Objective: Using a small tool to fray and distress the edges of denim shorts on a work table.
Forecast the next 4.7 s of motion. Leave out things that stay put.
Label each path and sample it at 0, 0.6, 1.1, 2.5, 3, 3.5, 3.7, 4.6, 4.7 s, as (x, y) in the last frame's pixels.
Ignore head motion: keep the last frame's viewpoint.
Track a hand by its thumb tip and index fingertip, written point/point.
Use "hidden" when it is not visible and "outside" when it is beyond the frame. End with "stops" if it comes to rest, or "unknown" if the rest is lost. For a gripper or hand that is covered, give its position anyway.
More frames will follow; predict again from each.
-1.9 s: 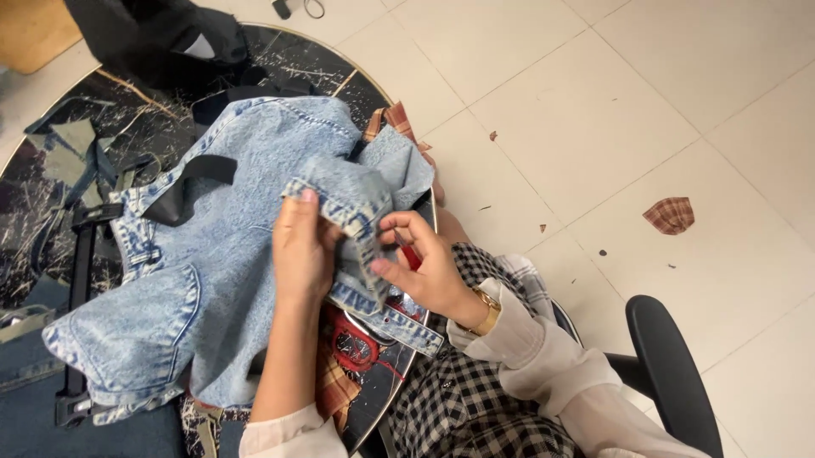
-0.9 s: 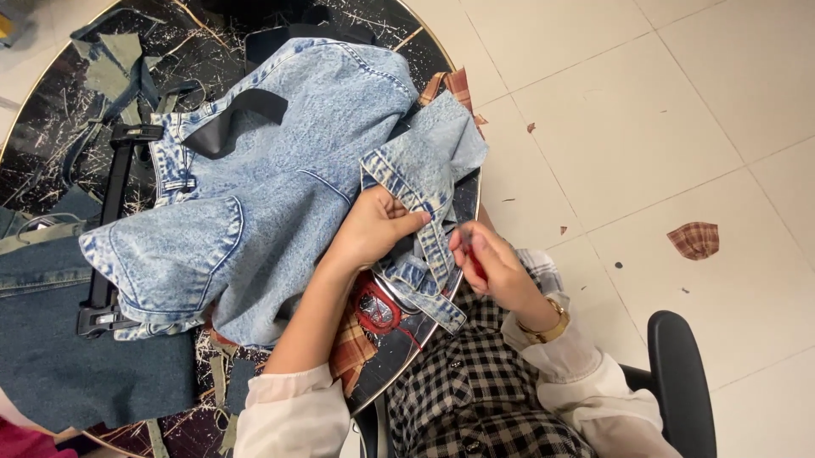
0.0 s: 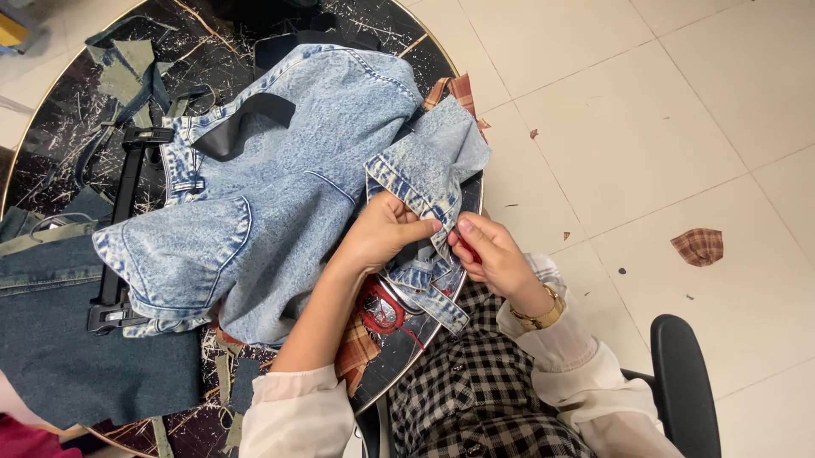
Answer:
left hand: (432, 230)/(427, 223) (437, 238)/(436, 221) (437, 241)/(434, 229) (438, 237)/(429, 233) (445, 236)/(438, 230) (437, 241)/(432, 231) (446, 245)/(441, 232) (451, 251)/(436, 250) (450, 251)/(436, 250)

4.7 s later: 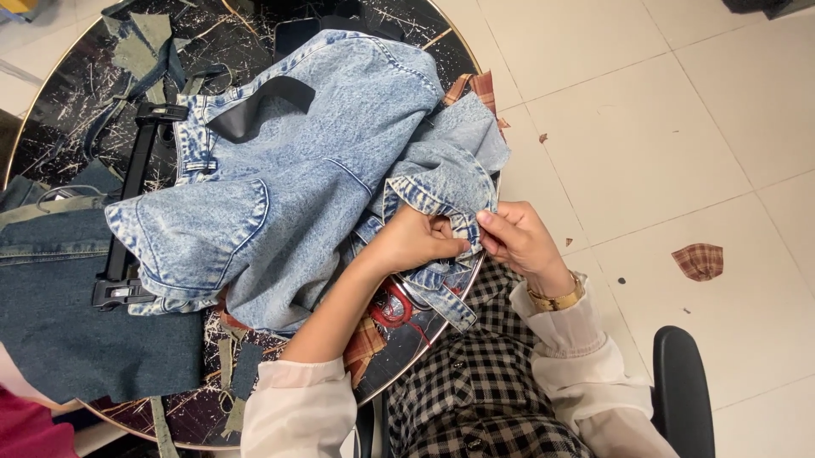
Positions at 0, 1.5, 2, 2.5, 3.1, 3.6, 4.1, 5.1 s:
light blue denim piece with stitched band: (450, 178) (457, 182) (460, 184) (458, 184) (459, 184) (460, 183) (463, 190) (404, 154)
red thread snips: hidden hidden hidden hidden hidden hidden (551, 194) (437, 234)
left hand: (466, 245)/(452, 244) (456, 214)/(451, 193) (456, 222)/(450, 202) (458, 222)/(452, 202) (468, 226)/(461, 200) (465, 230)/(457, 203) (424, 220)/(402, 203) outside/(250, 0)
right hand: (479, 211)/(481, 238) (474, 204)/(480, 234) (479, 199)/(486, 224) (478, 200)/(481, 222) (472, 199)/(478, 224) (489, 218)/(480, 224) (523, 200)/(520, 198) (420, 248)/(429, 264)

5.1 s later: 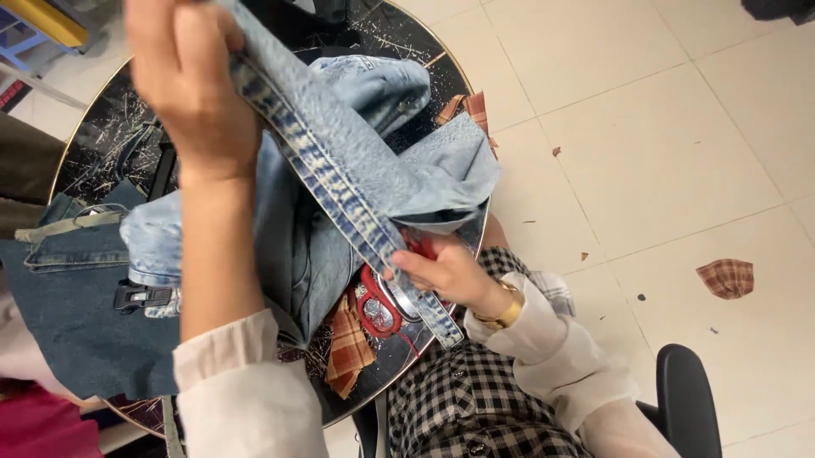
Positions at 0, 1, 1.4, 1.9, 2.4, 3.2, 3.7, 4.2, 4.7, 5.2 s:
light blue denim piece with stitched band: (376, 172) (404, 200) (403, 194) (397, 195) (394, 200) (399, 197) (400, 196) (411, 192) (409, 194) (408, 198)
red thread snips: (418, 247) (456, 255) (456, 267) (454, 274) (444, 273) hidden hidden hidden hidden hidden
left hand: (203, 21)/(227, 45) (380, 266)/(371, 263) (418, 255)/(416, 241) (400, 250)/(399, 201) (396, 242)/(399, 206) (410, 254)/(418, 215) (415, 256)/(420, 211) (420, 263)/(423, 211) (419, 265)/(423, 213) (399, 248)/(396, 203)
right hand: (400, 260)/(410, 276) (433, 265)/(431, 256) (429, 270)/(431, 262) (428, 273)/(429, 269) (456, 257)/(435, 266) (440, 241)/(446, 272) (425, 233)/(422, 259) (453, 241)/(448, 249) (448, 243)/(444, 253) (445, 247)/(443, 261)

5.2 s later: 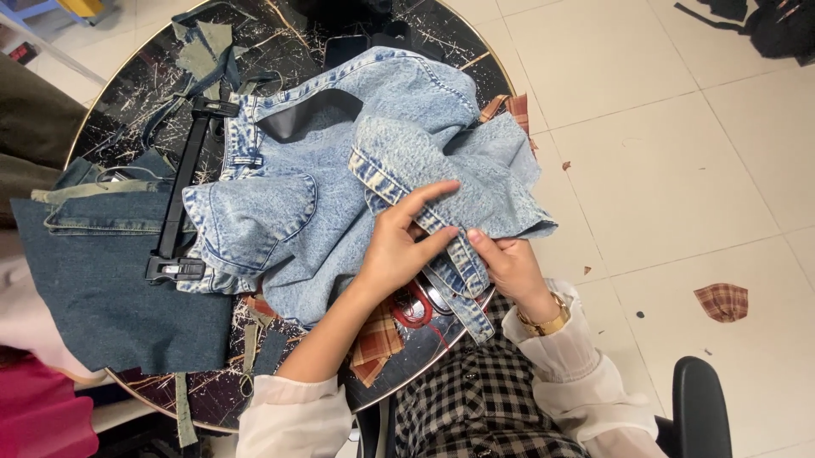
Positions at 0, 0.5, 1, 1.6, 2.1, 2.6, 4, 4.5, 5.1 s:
light blue denim piece with stitched band: (458, 184) (458, 184) (459, 183) (460, 183) (461, 185) (452, 181) (456, 161) (475, 166) (483, 183)
red thread snips: hidden hidden hidden hidden (486, 253) (487, 248) (567, 131) (576, 128) (576, 196)
left hand: (455, 230)/(459, 183) (454, 231)/(465, 186) (459, 233)/(469, 188) (464, 239)/(474, 191) (444, 231)/(453, 184) (418, 221)/(431, 169) (440, 129)/(438, 92) (425, 175)/(438, 166) (422, 210)/(432, 183)
right hand: (483, 239)/(479, 253) (468, 230)/(458, 241) (473, 229)/(461, 241) (478, 231)/(469, 237) (483, 226)/(480, 268) (493, 240)/(465, 217) (536, 141)/(530, 124) (553, 138)/(543, 124) (547, 210)/(540, 196)

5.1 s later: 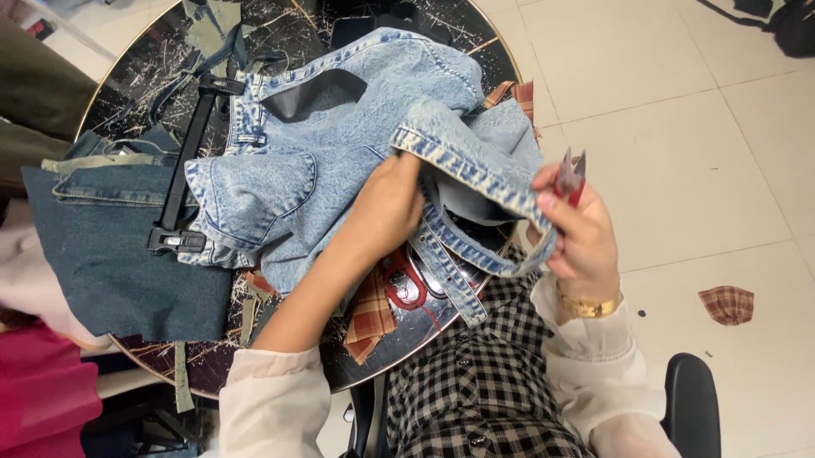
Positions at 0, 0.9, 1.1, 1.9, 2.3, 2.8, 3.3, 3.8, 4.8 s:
light blue denim piece with stitched band: (478, 165) (470, 198) (469, 202) (466, 203) (468, 205) (467, 205) stops
red thread snips: (569, 181) (491, 280) (492, 284) hidden hidden hidden hidden hidden hidden
left hand: (417, 192)/(427, 164) (443, 241)/(447, 226) (449, 251)/(447, 229) (467, 274)/(458, 235) (468, 275)/(462, 239) (468, 276)/(462, 238) (468, 277)/(461, 236) (471, 284)/(463, 244) (463, 287)/(461, 259)
right hand: (539, 194)/(533, 180) (504, 278)/(477, 285) (503, 276)/(481, 288) (480, 263)/(472, 280) (478, 262)/(479, 286) (479, 263)/(480, 285) (483, 265)/(483, 289) (480, 262)/(483, 290) (473, 261)/(474, 280)

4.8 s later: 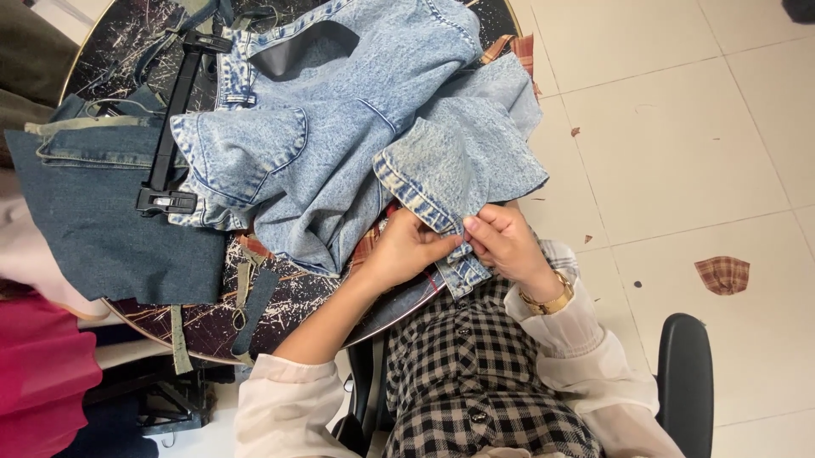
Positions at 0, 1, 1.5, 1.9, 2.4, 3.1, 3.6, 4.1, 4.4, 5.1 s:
red thread snips: hidden hidden hidden hidden hidden hidden (498, 242) (476, 236) (477, 240) (482, 247)
left hand: (458, 246)/(456, 218) (450, 224)/(445, 197) (454, 228)/(443, 184) (457, 231)/(446, 186) (457, 237)/(449, 194) (462, 244)/(459, 220) (408, 189)/(419, 172) (380, 177)/(379, 169) (421, 196)/(412, 187) (430, 209)/(428, 184)
right hand: (468, 218)/(468, 238) (461, 219)/(463, 240) (459, 217)/(466, 242) (459, 218)/(471, 245) (455, 215)/(472, 246) (461, 219)/(465, 241) (470, 246)/(473, 248) (452, 238)/(455, 242) (452, 242)/(456, 247) (456, 247)/(461, 255)

